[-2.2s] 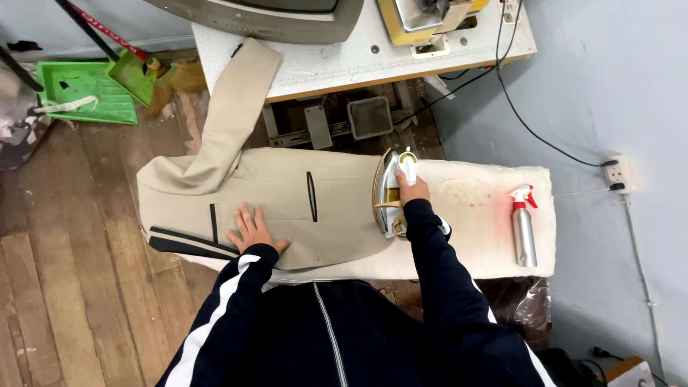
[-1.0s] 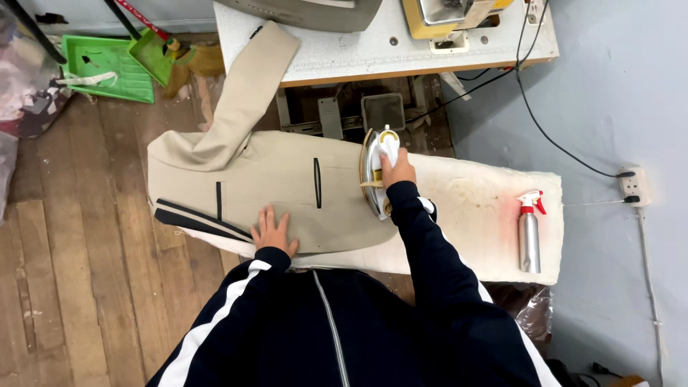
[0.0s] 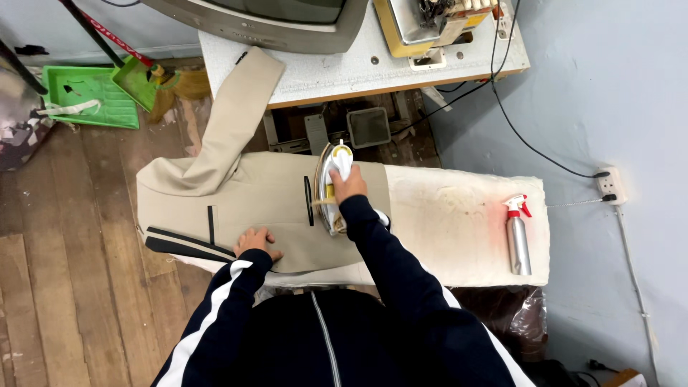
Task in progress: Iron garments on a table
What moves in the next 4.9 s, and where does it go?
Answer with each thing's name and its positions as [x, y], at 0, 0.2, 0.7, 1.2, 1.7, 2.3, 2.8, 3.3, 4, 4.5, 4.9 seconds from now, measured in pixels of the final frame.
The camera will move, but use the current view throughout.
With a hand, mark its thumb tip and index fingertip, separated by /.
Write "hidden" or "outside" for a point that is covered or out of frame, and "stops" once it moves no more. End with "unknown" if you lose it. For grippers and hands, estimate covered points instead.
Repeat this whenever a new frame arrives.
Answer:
white and gold clothes iron: [333, 187] [333, 198] [350, 247] [279, 250] [289, 254] [257, 240] [253, 241] [325, 259] [284, 261] [375, 248] [382, 250]
left hand: [280, 254]/[270, 243] [279, 249]/[272, 242] [241, 268]/[237, 260] [226, 265]/[218, 254] [226, 266]/[210, 253] [227, 263]/[210, 251] [216, 261]/[208, 251] [225, 262]/[209, 252] [211, 232]/[207, 241] [231, 246]/[211, 256] [287, 250]/[270, 219]
right hand: [328, 171]/[346, 170] [333, 190]/[344, 186] [362, 254]/[353, 244] [274, 261]/[278, 244] [282, 262]/[290, 247] [262, 240]/[271, 228] [257, 238]/[261, 228] [335, 265]/[333, 254] [273, 270]/[291, 255] [370, 244]/[388, 235] [375, 247]/[389, 236]

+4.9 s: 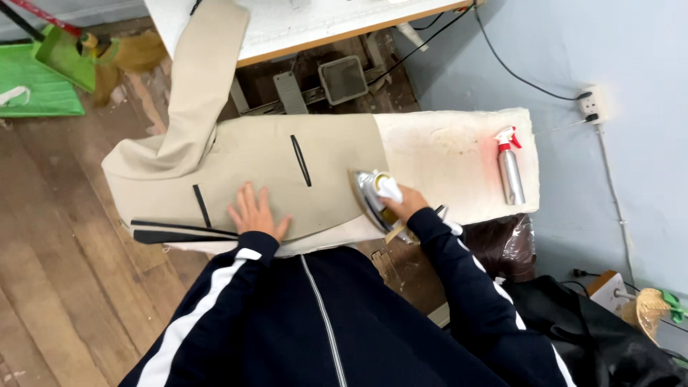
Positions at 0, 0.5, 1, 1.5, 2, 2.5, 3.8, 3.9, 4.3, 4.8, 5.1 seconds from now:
white and gold clothes iron: [384, 203] [381, 167] [375, 128] [356, 187] [316, 135] [345, 201] [328, 176] [324, 166] [331, 182] [319, 192] [304, 150]
left hand: [288, 219]/[264, 191] [305, 227]/[284, 191] [302, 225]/[282, 200] [301, 224]/[280, 200] [304, 226]/[280, 200] [306, 233]/[281, 200] [284, 246]/[273, 229] [281, 245]/[273, 230] [277, 244]/[273, 229] stops
right hand: [377, 201]/[388, 189] [382, 153]/[397, 152] [376, 108]/[385, 107] [350, 183]/[361, 179] [310, 122]/[317, 118] [340, 196]/[346, 186] [321, 169]/[331, 164] [315, 156]/[327, 151] [318, 177]/[333, 172] [314, 186]/[329, 181] [295, 133]/[312, 134]

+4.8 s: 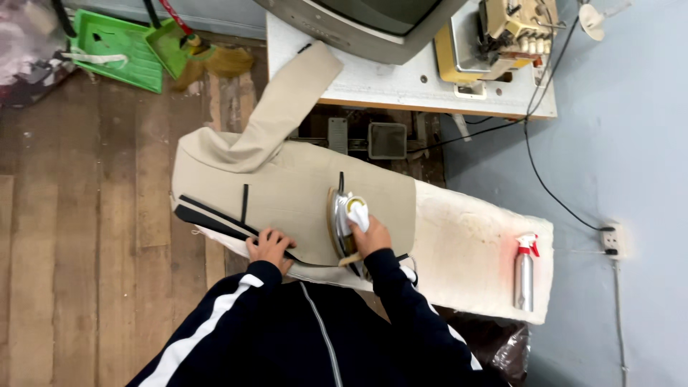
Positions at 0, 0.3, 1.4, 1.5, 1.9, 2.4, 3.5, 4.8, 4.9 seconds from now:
white and gold clothes iron: [348, 230] [348, 189] [298, 214] [298, 236] [264, 248] [316, 258] [265, 231] [336, 257] [359, 260]
left hand: [289, 262]/[291, 248] [290, 262]/[291, 250] [207, 223]/[182, 221] [212, 224]/[205, 229] [211, 229]/[207, 233] [205, 226]/[202, 232] [220, 225]/[204, 227] stops
right hand: [347, 223]/[360, 223] [347, 171]/[359, 177] [299, 213]/[303, 204] [303, 238]/[304, 227] [263, 251]/[269, 244] [320, 266]/[328, 254] [266, 234]/[278, 226] [339, 259]/[349, 254] [362, 260]/[373, 256]

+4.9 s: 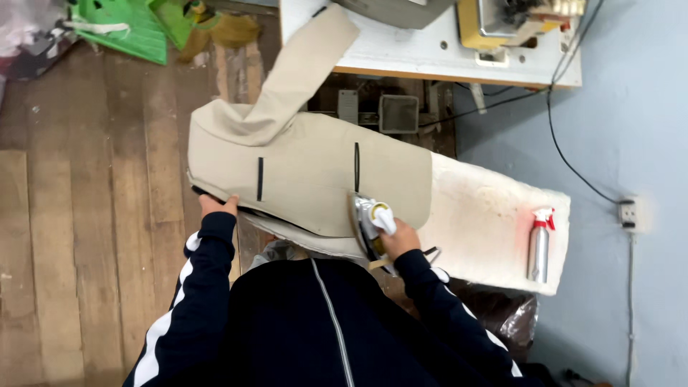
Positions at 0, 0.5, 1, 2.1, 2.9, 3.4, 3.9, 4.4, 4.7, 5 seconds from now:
white and gold clothes iron: [373, 229] [436, 223] [383, 220] [429, 206] [428, 168] [392, 218] [318, 201] [209, 174] [225, 189] [280, 196]
left hand: [234, 196]/[213, 198] [233, 192]/[202, 195] [321, 225]/[311, 199] [331, 219]/[315, 208] [294, 210]/[292, 197] [221, 179]/[171, 180] [203, 183]/[191, 176] [203, 188]/[196, 183] [193, 186]/[189, 187] [196, 180]/[201, 185]
right hand: [377, 229]/[387, 225] [445, 214]/[450, 217] [385, 219]/[393, 219] [430, 203]/[433, 205] [431, 155]/[435, 156] [391, 224]/[401, 219] [316, 206]/[332, 201] [205, 170]/[219, 159] [232, 187]/[239, 175] [281, 197]/[293, 189]

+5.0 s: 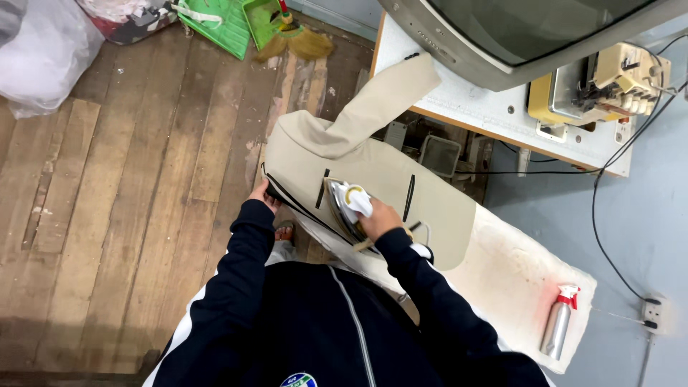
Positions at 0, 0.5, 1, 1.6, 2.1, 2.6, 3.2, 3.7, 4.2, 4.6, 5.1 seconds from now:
white and gold clothes iron: [351, 210] [307, 173] [369, 196] [417, 256] [361, 239] [320, 208] [356, 236] [284, 184] [332, 212] [398, 244] [371, 211]
left hand: [268, 173]/[268, 179] [265, 174]/[257, 176] [270, 171]/[259, 181] [314, 199]/[291, 177] [287, 183]/[289, 179] [275, 162]/[268, 156] [271, 156]/[266, 153] [230, 195]/[245, 197] [265, 182]/[273, 193] [268, 174]/[267, 182] [286, 185]/[278, 184]
right hand: [353, 211]/[363, 206] [311, 172]/[321, 168] [373, 193]/[382, 190] [416, 260]/[426, 257] [363, 248]/[371, 244] [322, 214]/[330, 211] [354, 244]/[368, 241] [272, 187]/[291, 181] [325, 216]/[344, 214] [400, 240]/[414, 248] [368, 208]/[379, 211]

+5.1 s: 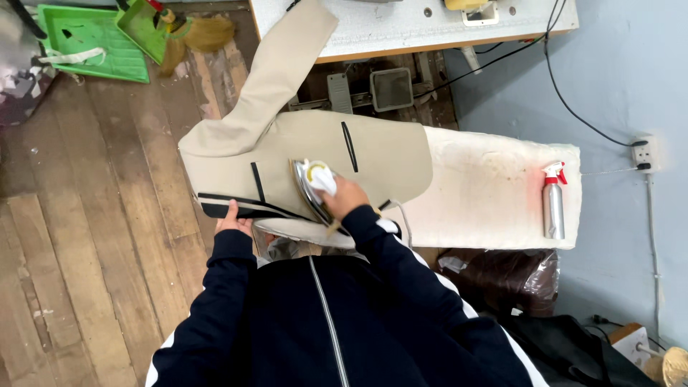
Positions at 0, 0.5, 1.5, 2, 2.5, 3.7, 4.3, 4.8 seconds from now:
white and gold clothes iron: [318, 191] [347, 187] [392, 209] [432, 175] [447, 195] [519, 215] stops
beige jacket with black trim: [301, 153] [301, 153] [301, 153] [301, 153] [301, 153] [301, 153] [320, 176] [314, 201]
left hand: [234, 200]/[228, 201] [245, 200]/[243, 205] [290, 202]/[284, 206] [318, 199]/[313, 202] [318, 199]/[309, 204] [329, 202]/[314, 215] [320, 209]/[324, 224] [238, 237]/[244, 237]
right hand: [312, 192]/[327, 188] [343, 181]/[357, 183] [394, 206]/[403, 210] [436, 163]/[446, 167] [446, 187]/[451, 189] [479, 170]/[479, 178] [451, 188]/[448, 192] [432, 246]/[432, 252]

